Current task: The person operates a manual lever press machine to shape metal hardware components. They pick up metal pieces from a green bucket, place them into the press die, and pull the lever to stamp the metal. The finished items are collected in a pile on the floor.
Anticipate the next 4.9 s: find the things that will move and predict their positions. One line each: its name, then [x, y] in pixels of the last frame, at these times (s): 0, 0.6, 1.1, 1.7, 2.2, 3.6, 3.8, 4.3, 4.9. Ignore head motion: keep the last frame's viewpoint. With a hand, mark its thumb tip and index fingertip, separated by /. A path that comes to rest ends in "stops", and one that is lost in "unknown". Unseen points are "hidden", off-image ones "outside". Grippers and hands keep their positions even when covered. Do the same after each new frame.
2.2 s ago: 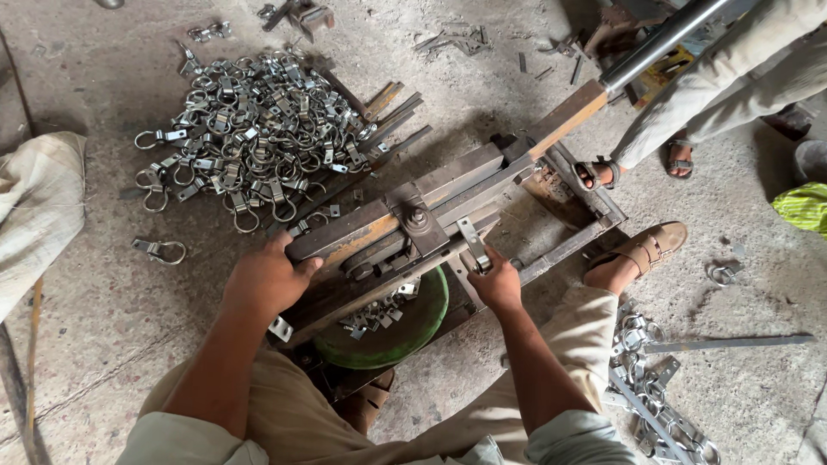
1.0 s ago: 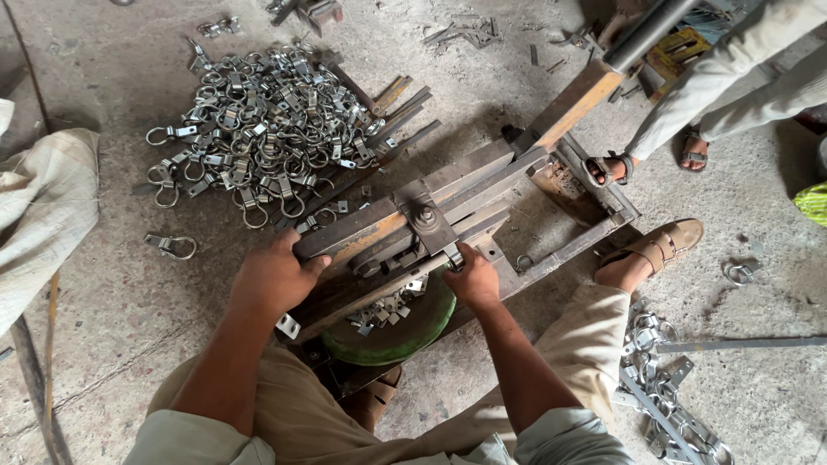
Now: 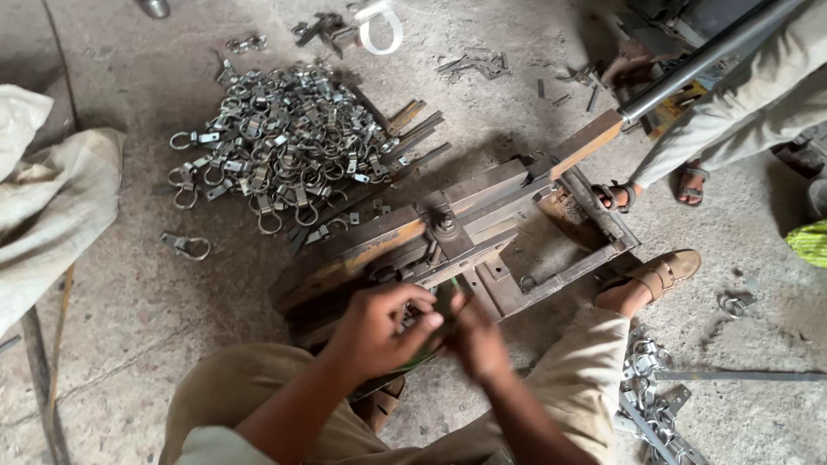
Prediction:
metal ring clamp with flat tab: [433, 307] [465, 312] [481, 258] [466, 270] [474, 270] [462, 262] [462, 262] [467, 258] [531, 289]
left hand: [437, 322]/[431, 305] [478, 419]/[481, 405] [367, 263]/[341, 217] [371, 265]/[344, 219] [373, 266]/[340, 223] [373, 267]/[341, 224] [373, 267]/[341, 225] [373, 267]/[341, 223] [408, 280]/[380, 223]
right hand: [467, 292]/[447, 303] [459, 314]/[451, 315] [478, 289]/[485, 266] [462, 292]/[471, 264] [468, 289]/[480, 267] [452, 274]/[467, 253] [453, 273]/[466, 253] [456, 271]/[472, 250] [531, 280]/[530, 270]

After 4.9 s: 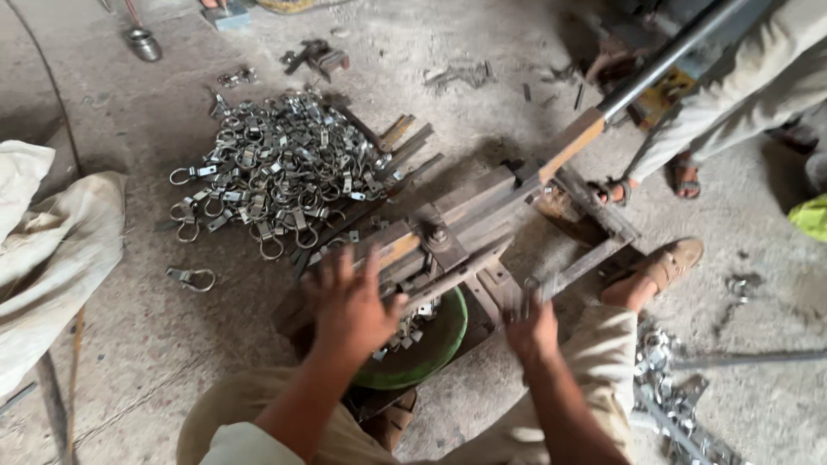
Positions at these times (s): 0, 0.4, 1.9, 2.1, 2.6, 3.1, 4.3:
left hand: [402, 297]/[371, 243] [429, 346]/[418, 311] [450, 208]/[434, 179] [457, 201]/[440, 172] [456, 198]/[445, 177] [456, 197]/[434, 166] [526, 411]/[512, 391]
right hand: [526, 289]/[525, 279] [457, 265]/[468, 233] outside outside outside outside [675, 456]/[671, 439]

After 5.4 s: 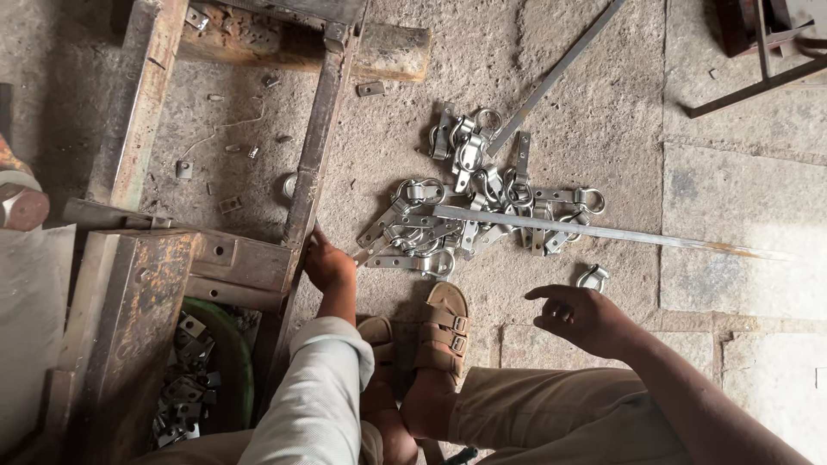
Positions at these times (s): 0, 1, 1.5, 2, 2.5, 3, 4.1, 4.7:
bunch of metal ring clamps: hidden [502, 279] [537, 269] [535, 269] [500, 269] [531, 302] [499, 291] [500, 287]
metal ring clamp with flat tab: hidden hidden hidden hidden [404, 263] [404, 263] [404, 263] [373, 254]
left hand: [328, 246]/[312, 221] [499, 291]/[497, 281] [430, 257]/[419, 217] [411, 245]/[409, 219] [454, 279]/[460, 271] [452, 278]/[451, 258] [479, 308]/[478, 292] [399, 233]/[394, 221]
right hand: [536, 321]/[526, 298] [543, 239]/[549, 225] [536, 254]/[542, 228] [529, 258]/[531, 234] [493, 274]/[502, 243] [538, 266]/[523, 249] [499, 293]/[501, 266] [499, 290]/[507, 265]

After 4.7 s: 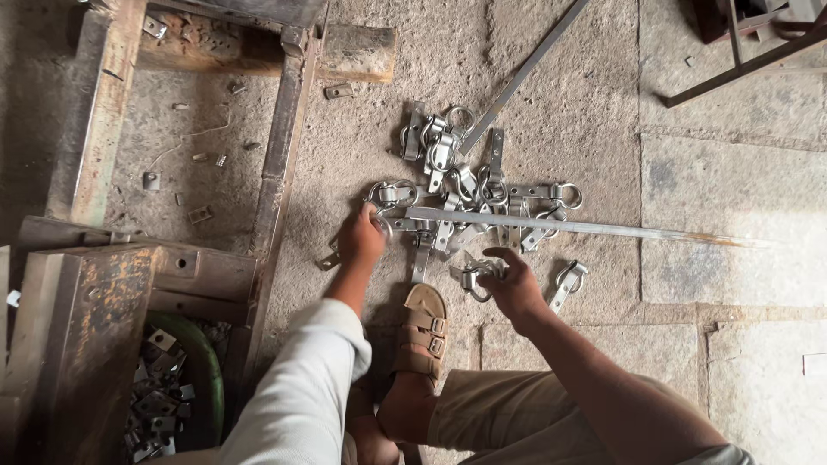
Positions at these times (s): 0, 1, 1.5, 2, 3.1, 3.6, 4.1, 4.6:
long flat metal strip with rusty tip: [575, 227] [575, 227] [575, 227] [575, 227] [575, 227] [564, 220] [559, 229] [675, 136]
bunch of metal ring clamps: [479, 276] [473, 272] [472, 270] [476, 268] [387, 360] [329, 342] [338, 330] [347, 324]
metal ring clamp with flat tab: [351, 248] [378, 210] [381, 222] [402, 229] hidden hidden hidden hidden
left hand: [379, 226]/[374, 214] [373, 204]/[382, 195] [368, 186]/[369, 179] [392, 211]/[393, 189] [363, 362]/[386, 345] [304, 359]/[330, 329] [327, 344]/[346, 327] [336, 339]/[353, 326]
right hand: [478, 279]/[486, 253] [474, 277]/[475, 264] [472, 276]/[472, 262] [475, 271]/[478, 257] [379, 380]/[354, 320] [492, 228]/[487, 208] [478, 219]/[457, 202] [557, 145]/[568, 125]

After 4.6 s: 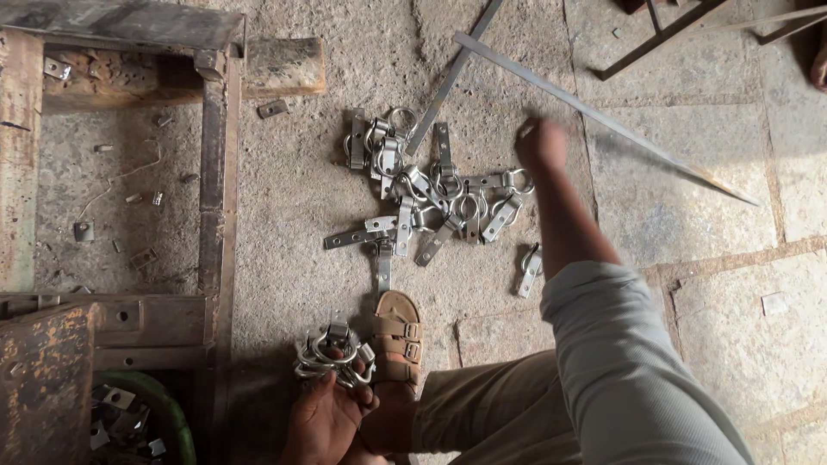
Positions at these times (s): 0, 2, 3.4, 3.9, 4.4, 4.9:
bunch of metal ring clamps: [335, 355] [326, 364] [269, 397] [297, 402] [307, 375] [335, 421]
metal ring clamp with flat tab: hidden hidden hidden hidden [406, 219] [415, 235]
left hand: [326, 373]/[342, 355] [325, 374]/[339, 359] [257, 400]/[312, 379] [269, 390]/[290, 386] [306, 382]/[321, 379] [315, 418]/[332, 408]
right hand: [516, 139]/[524, 118] [448, 205]/[441, 183] outside/[338, 442] [441, 215]/[453, 194] [405, 231]/[426, 210] [408, 241]/[419, 214]

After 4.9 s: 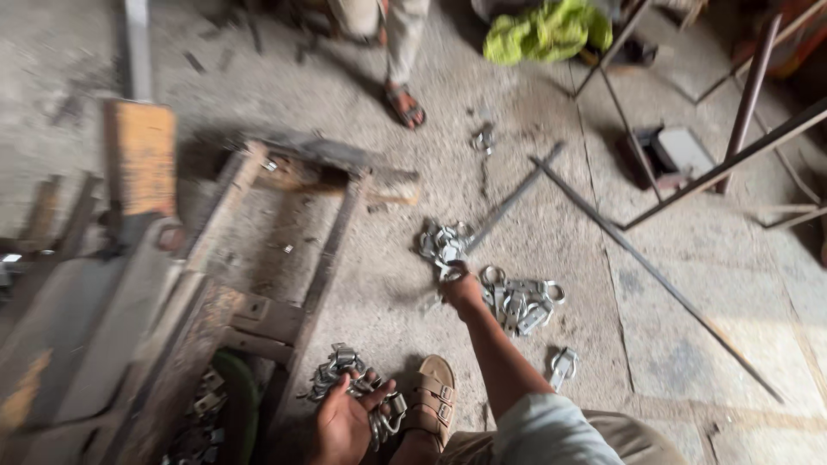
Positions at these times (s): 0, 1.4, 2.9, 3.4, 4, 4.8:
bunch of metal ring clamps: [355, 387] outside outside outside outside outside
metal ring clamp with flat tab: [446, 282] hidden [173, 306] [146, 355] [136, 366] hidden
left hand: [342, 379]/[356, 377] outside outside outside outside outside

